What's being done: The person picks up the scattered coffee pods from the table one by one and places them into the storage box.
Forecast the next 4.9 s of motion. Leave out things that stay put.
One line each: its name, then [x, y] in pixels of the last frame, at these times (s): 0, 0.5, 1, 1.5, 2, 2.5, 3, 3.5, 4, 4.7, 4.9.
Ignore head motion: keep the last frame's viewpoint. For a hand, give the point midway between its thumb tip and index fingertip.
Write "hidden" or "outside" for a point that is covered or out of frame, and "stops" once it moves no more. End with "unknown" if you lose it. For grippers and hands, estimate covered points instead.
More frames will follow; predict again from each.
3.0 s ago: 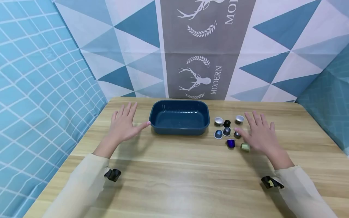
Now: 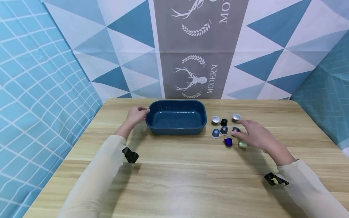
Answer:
dark teal storage box: [176, 117] [176, 117] [176, 117] [176, 117] [176, 120] [176, 124] [177, 129] [178, 132] [180, 136] [182, 137] [182, 138]
left hand: [144, 110] [144, 111] [145, 112] [145, 114] [143, 116] [143, 120] [143, 125] [143, 128] [145, 131] stops
right hand: [232, 126] [233, 129] [233, 132] [233, 135] [234, 137] [236, 141] [237, 143] [237, 145] stops

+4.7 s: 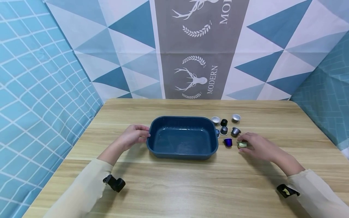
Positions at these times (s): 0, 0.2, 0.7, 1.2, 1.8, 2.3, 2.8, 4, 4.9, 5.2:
light green coffee pod: [243, 144] [242, 144] [243, 144] [243, 144] [243, 143] [239, 139] [238, 137] [230, 131] [220, 127] [217, 126]
right hand: [236, 147] [237, 147] [237, 148] [238, 148] [237, 146] [234, 142] [232, 139] [224, 133] [215, 129] [211, 129]

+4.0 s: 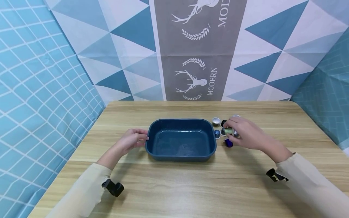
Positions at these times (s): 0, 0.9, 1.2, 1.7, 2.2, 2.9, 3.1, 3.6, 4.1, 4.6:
light green coffee pod: [229, 131] [220, 127] [217, 127] [210, 125] [203, 123] [189, 123] [185, 123] [175, 126] [169, 128] [164, 131]
right hand: [224, 133] [214, 130] [211, 129] [204, 128] [197, 127] [184, 125] [179, 125] [170, 128] [163, 131] [159, 133]

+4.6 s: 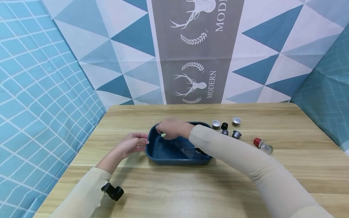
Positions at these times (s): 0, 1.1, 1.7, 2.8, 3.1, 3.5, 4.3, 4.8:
right hand: [159, 137] [155, 139] [157, 140] [175, 138] [183, 136] [191, 134] [208, 134] [217, 135]

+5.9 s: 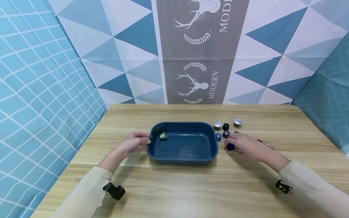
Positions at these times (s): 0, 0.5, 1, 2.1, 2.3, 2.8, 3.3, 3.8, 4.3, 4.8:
cobalt blue coffee pod: [231, 147] [231, 147] [231, 146] [230, 142] [230, 143] [230, 142] [226, 139] [223, 136] [218, 135] [213, 134]
right hand: [226, 151] [227, 151] [226, 151] [226, 146] [226, 145] [225, 144] [221, 142] [218, 139] [214, 138] [208, 139]

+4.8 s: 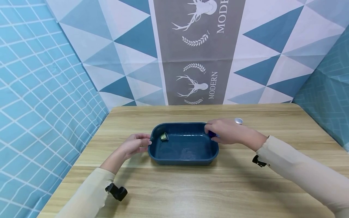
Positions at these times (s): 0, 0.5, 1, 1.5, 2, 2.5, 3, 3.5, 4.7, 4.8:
cobalt blue coffee pod: [212, 134] [207, 134] [198, 131] [189, 130] [181, 131] [175, 135] [173, 136] stops
right hand: [207, 139] [202, 138] [194, 135] [185, 134] [177, 134] [172, 138] [170, 139] [168, 139] [169, 134] [170, 133]

